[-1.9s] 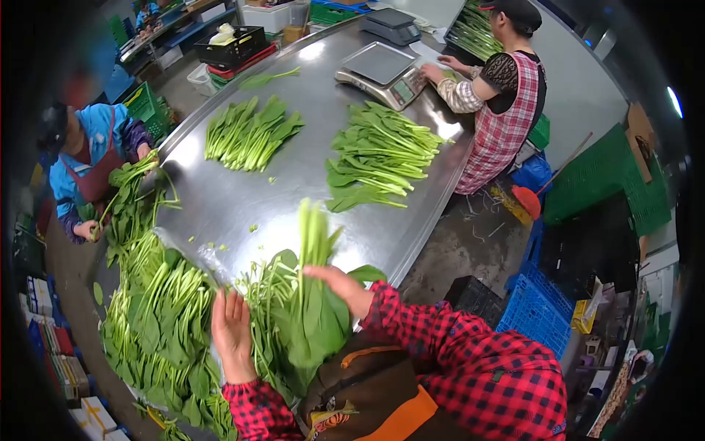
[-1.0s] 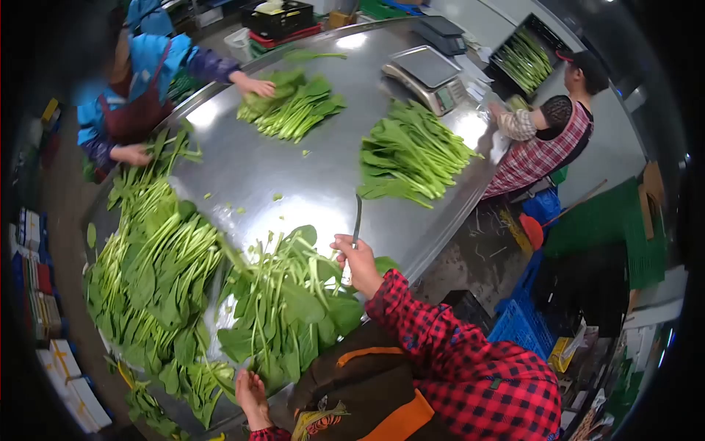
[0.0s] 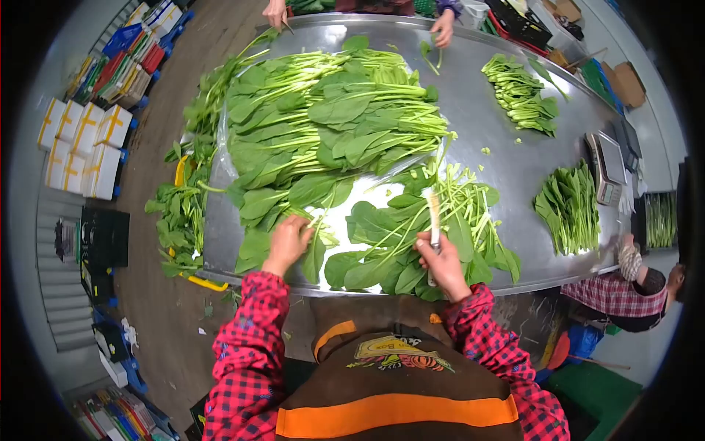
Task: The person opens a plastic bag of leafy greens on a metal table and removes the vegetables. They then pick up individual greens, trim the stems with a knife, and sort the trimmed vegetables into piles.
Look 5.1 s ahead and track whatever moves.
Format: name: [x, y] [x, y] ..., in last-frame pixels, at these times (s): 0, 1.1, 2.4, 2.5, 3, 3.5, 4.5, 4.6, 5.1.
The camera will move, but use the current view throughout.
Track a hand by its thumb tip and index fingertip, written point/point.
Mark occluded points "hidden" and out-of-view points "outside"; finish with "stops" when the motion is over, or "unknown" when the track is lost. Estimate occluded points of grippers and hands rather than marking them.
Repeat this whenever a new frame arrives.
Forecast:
curved knife with white handle: [434, 229] [404, 250] [436, 244] [448, 238] [414, 244] [414, 243] [441, 246] [438, 243] [435, 241]
bunch of long-stemmed leafy greens: [278, 229] [281, 232] [381, 270] [378, 267] [297, 264] [364, 262] [320, 269] [321, 276] [319, 239]
left hand: [312, 230]/[309, 223] [324, 247]/[321, 235] [411, 254]/[412, 236] [408, 253]/[409, 233] [285, 189]/[299, 187] [402, 264]/[400, 250] [360, 240]/[359, 234] [362, 253]/[363, 243] [336, 223]/[343, 213]
right hand: [422, 241]/[420, 236] [409, 266]/[411, 259] [440, 252]/[441, 244] [444, 251]/[445, 242] [416, 259]/[417, 250] [416, 263]/[421, 255] [442, 260]/[445, 258] [438, 258]/[442, 256] [436, 257]/[438, 254]

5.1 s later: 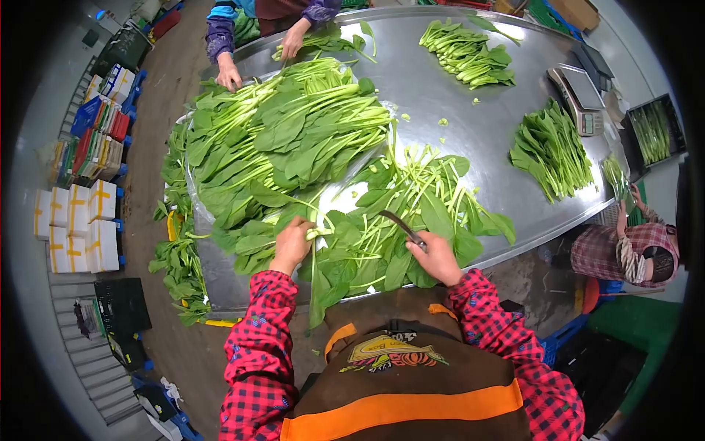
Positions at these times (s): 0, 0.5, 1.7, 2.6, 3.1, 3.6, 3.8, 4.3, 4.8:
curved knife with white handle: [407, 229] [405, 229] [378, 219] [408, 208] [365, 222] [390, 222] [411, 209] [409, 223] [402, 225]
bunch of long-stemmed leafy greens: [303, 256] [300, 257] [355, 253] [272, 258] [326, 262] [334, 271] [315, 270] [260, 260] [280, 247]
left hand: [310, 238]/[314, 227] [313, 247]/[309, 236] [370, 252]/[362, 236] [290, 256]/[294, 244] [346, 231]/[340, 226] [349, 236]/[344, 231] [313, 232]/[312, 226] [260, 220]/[256, 219] [296, 228]/[285, 221]
right hand: [411, 245]/[414, 241] [410, 244]/[413, 240] [376, 243]/[376, 233] [409, 226]/[414, 218] [382, 236]/[382, 227] [400, 230]/[398, 222] [411, 225]/[409, 218] [410, 239]/[410, 233] [404, 242]/[405, 236]

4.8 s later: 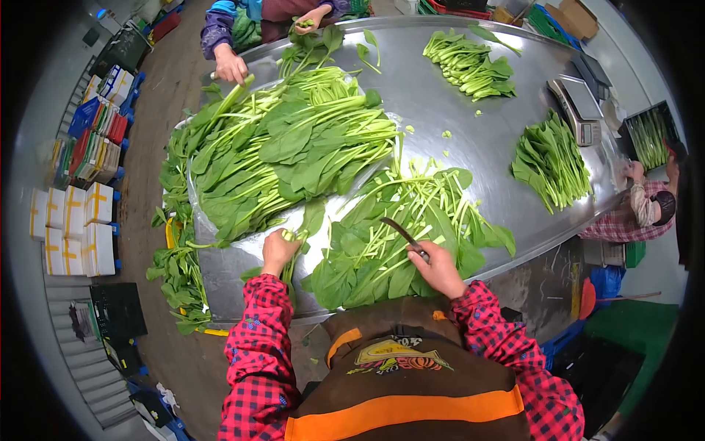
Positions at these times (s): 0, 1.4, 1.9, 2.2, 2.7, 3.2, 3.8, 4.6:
curved knife with white handle: [409, 239] [401, 245] [397, 231] [456, 215] [534, 206] [577, 201] [437, 199] [332, 263]
bunch of long-stemmed leafy greens: [286, 260] [322, 267] [386, 284] [434, 256] [515, 211] [556, 173] [541, 175] [541, 175]
heap of loose leaves and stem trimmings: [399, 234] [399, 234] [399, 234] [399, 234] [399, 234] [399, 234] [378, 242] [211, 279]
left hand: [300, 240]/[289, 233] [335, 240]/[325, 236] [372, 216]/[384, 223] [405, 175]/[410, 192] [406, 203]/[410, 206] [447, 224]/[441, 222] [441, 266]/[435, 228] [206, 310]/[205, 298]
right hand: [411, 255]/[412, 250] [388, 269]/[401, 271] [384, 241]/[380, 231] [443, 216]/[438, 209] [554, 194]/[545, 192] [582, 186]/[574, 189] [429, 215]/[438, 196] [333, 278]/[336, 268]

